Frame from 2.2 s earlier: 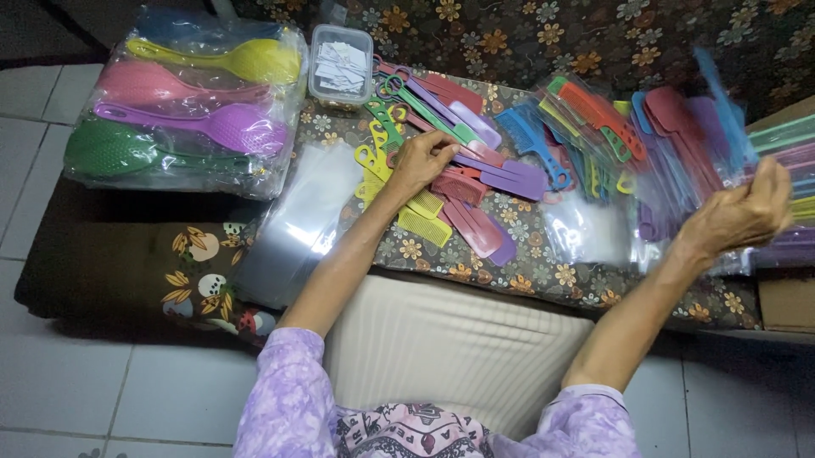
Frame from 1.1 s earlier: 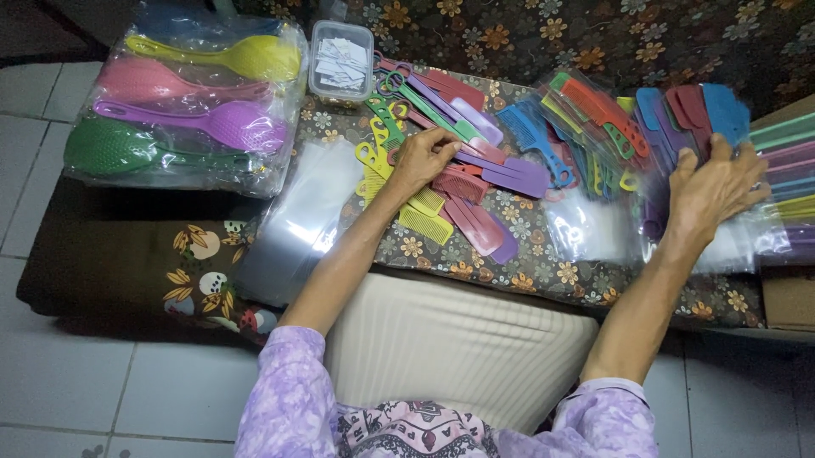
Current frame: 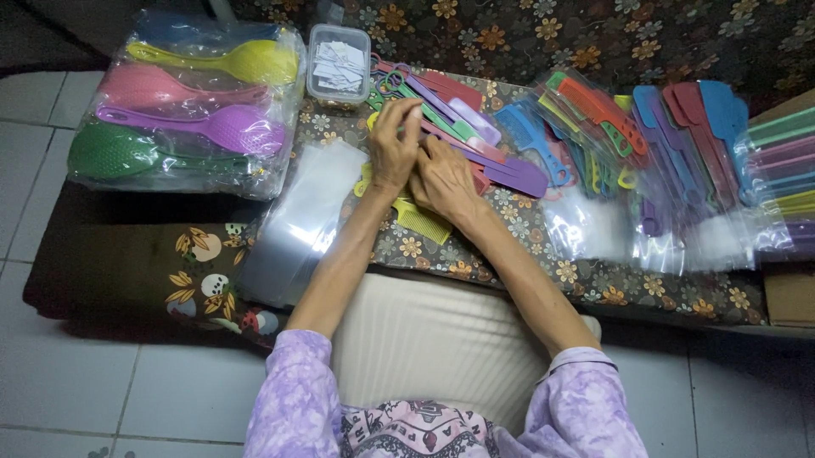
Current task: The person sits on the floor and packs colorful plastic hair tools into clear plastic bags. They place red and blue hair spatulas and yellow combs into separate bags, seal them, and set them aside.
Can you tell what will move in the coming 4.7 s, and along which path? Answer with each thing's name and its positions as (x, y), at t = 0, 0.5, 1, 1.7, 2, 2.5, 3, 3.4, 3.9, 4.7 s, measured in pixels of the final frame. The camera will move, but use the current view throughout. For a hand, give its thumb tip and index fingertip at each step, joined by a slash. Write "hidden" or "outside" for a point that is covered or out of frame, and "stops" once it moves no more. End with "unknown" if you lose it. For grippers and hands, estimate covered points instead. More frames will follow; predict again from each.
yellow plastic comb: (396, 158) (410, 153) stops
clear plastic bag: hidden hidden hidden hidden hidden hidden hidden (304, 208) (307, 209) (339, 171)
left hand: (417, 110)/(423, 103) (423, 93)/(424, 80) (379, 151)/(367, 126) (341, 181)/(341, 162) (338, 169)/(337, 172) (331, 172)/(333, 155) (335, 171)/(335, 156) (344, 170)/(344, 168) (343, 166)/(356, 167) (342, 131)/(363, 116)
right hand: (417, 175)/(420, 164) (361, 183)/(362, 147) (345, 171)/(343, 143) (366, 172)/(346, 142) (357, 162)/(344, 147) (363, 150)/(350, 142) (430, 99)/(428, 93) (455, 93)/(454, 90) (457, 91)/(460, 80) (391, 146)/(392, 126)

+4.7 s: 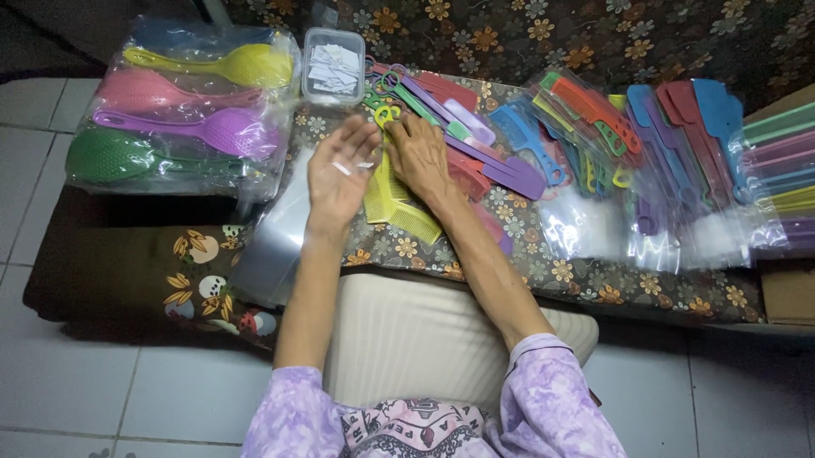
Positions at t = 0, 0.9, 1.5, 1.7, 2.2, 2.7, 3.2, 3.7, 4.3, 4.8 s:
yellow plastic comb: (402, 149) (431, 140) (466, 135) (497, 131) (495, 137) (493, 137) (485, 135) (465, 141) (460, 142) (452, 134)
clear plastic bag: (334, 172) (379, 108) (392, 118) (413, 117) (416, 107) (429, 97) (432, 92) (421, 96) (412, 95) (403, 88)
left hand: (337, 132)/(357, 118) (392, 99)/(395, 95) (367, 88)/(371, 85) (359, 86)/(360, 82) (349, 88)/(352, 81) (355, 88)/(337, 73) (451, 149)/(447, 150) (437, 129)/(431, 109) (420, 114)/(424, 108) (420, 104)/(420, 106)
right hand: (386, 147)/(387, 127) (418, 118)/(408, 102) (444, 124)/(442, 136) (482, 124)/(475, 126) (482, 102)/(481, 107) (490, 99)/(488, 99) (484, 99)/(482, 97) (451, 112)/(451, 113) (461, 111)/(443, 103) (456, 118)/(459, 95)

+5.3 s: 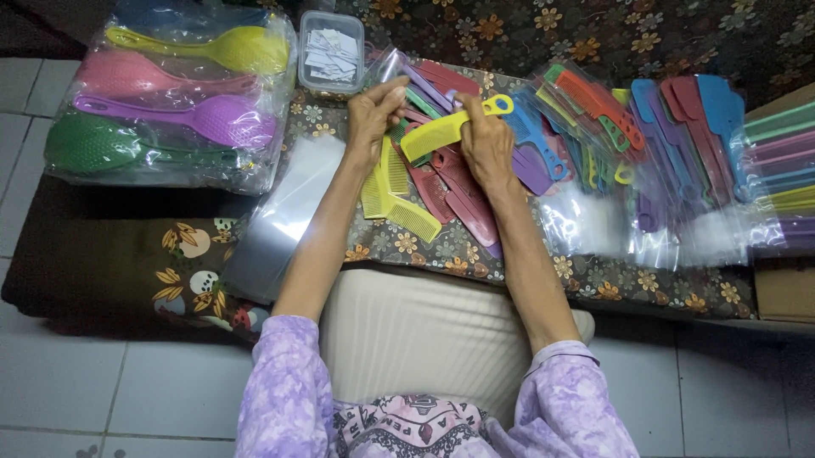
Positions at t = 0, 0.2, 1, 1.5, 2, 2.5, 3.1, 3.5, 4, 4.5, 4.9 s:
yellow plastic comb: (455, 125) (497, 123) (480, 96) (474, 99) (495, 101) (514, 95) (492, 100) (479, 104) (478, 97) (465, 110) (440, 133)
clear plastic bag: (392, 76) (397, 79) (404, 79) (412, 87) (423, 94) (431, 93) (436, 102) (442, 101) (439, 92) (438, 117) (432, 158)
left hand: (404, 94)/(404, 79) (414, 97)/(413, 97) (421, 97)/(428, 92) (421, 94)/(425, 89) (370, 67)/(377, 59) (363, 65)/(363, 59) (405, 86)/(406, 87) (438, 114)/(434, 111) (427, 107)/(429, 102) (436, 130)/(440, 126) (448, 158)/(446, 128)
right hand: (479, 112)/(459, 97) (478, 101)/(470, 82) (451, 117)/(436, 102) (456, 117)/(453, 113) (499, 111)/(498, 120) (522, 107)/(514, 107) (464, 104)/(462, 116) (446, 112)/(444, 122) (457, 109)/(454, 102) (449, 125)/(450, 113) (434, 134)/(433, 116)

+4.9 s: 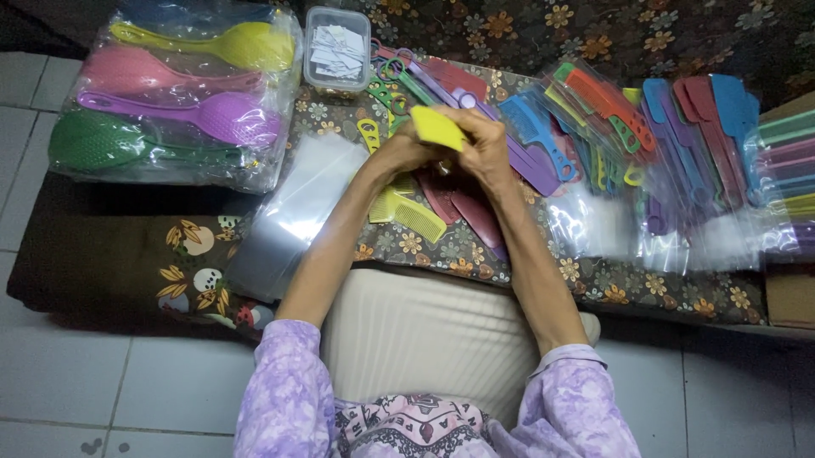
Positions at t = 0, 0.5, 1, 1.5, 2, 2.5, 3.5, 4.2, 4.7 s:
yellow plastic comb: (444, 132) (470, 92) (466, 107) (450, 115) (448, 121) (451, 120) (447, 127) (450, 122) (454, 121)
clear plastic bag: (436, 158) (403, 93) (362, 62) (358, 60) (356, 61) (363, 61) (353, 62) (353, 62) (382, 73)
left hand: (452, 157)/(451, 127) (408, 87)/(410, 86) (390, 75)/(389, 76) (395, 76)/(390, 82) (393, 77)/(391, 86) (396, 80)/(397, 99) (385, 75)/(389, 81) (386, 73)/(390, 85) (397, 88)/(392, 64)
right hand: (438, 133)/(438, 115) (465, 101)/(461, 91) (447, 113)/(465, 96) (428, 125)/(451, 98) (429, 133)/(451, 104) (432, 132)/(454, 98) (427, 137)/(447, 104) (431, 134)/(452, 103) (435, 131)/(457, 99)

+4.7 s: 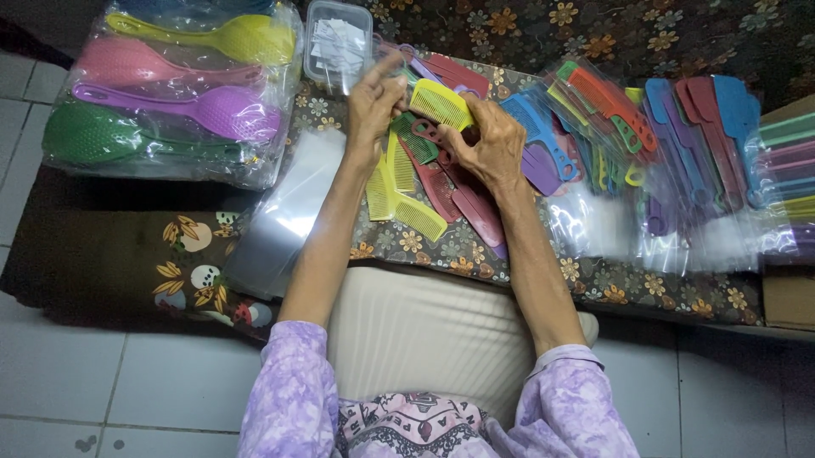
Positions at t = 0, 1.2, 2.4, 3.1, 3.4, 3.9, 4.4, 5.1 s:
yellow plastic comb: (460, 116) (482, 99) (460, 117) stops
clear plastic bag: (388, 66) (425, 64) (388, 47) (394, 44) (386, 45) stops
left hand: (404, 81)/(399, 57) (444, 120)/(448, 121) (411, 82)/(412, 87) (407, 79)/(418, 81) (399, 74)/(404, 80) (406, 75)/(411, 86) stops
right hand: (441, 125)/(463, 93) (452, 112)/(461, 85) (445, 117)/(454, 100) (456, 110)/(460, 102) (454, 112)/(457, 108) stops

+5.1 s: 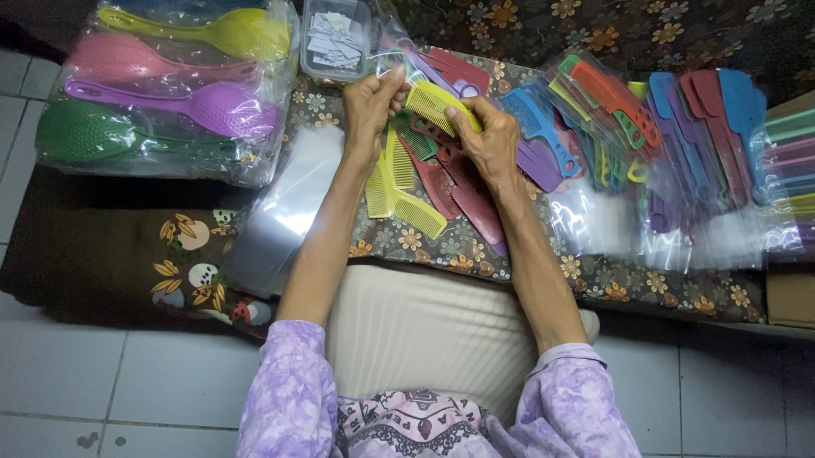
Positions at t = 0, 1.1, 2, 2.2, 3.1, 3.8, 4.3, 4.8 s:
yellow plastic comb: (461, 117) (460, 108) (460, 120) (458, 123) (458, 115) (453, 112) (453, 104) (477, 101)
clear plastic bag: (385, 43) (400, 39) (391, 39) (392, 40) (406, 43) (405, 43) (431, 50) (427, 49)
left hand: (405, 72)/(408, 87) (410, 81)/(415, 74) (406, 74)/(409, 80) (404, 73)/(410, 81) (418, 83)/(426, 89) (417, 79)/(426, 92) (438, 105)/(442, 108) (432, 99)/(433, 96)
right hand: (451, 109)/(455, 108) (458, 100)/(459, 111) (449, 112)/(455, 122) (447, 114)/(454, 123) (451, 107)/(454, 116) (452, 103)/(452, 112) (454, 111)/(451, 95) (460, 101)/(466, 90)

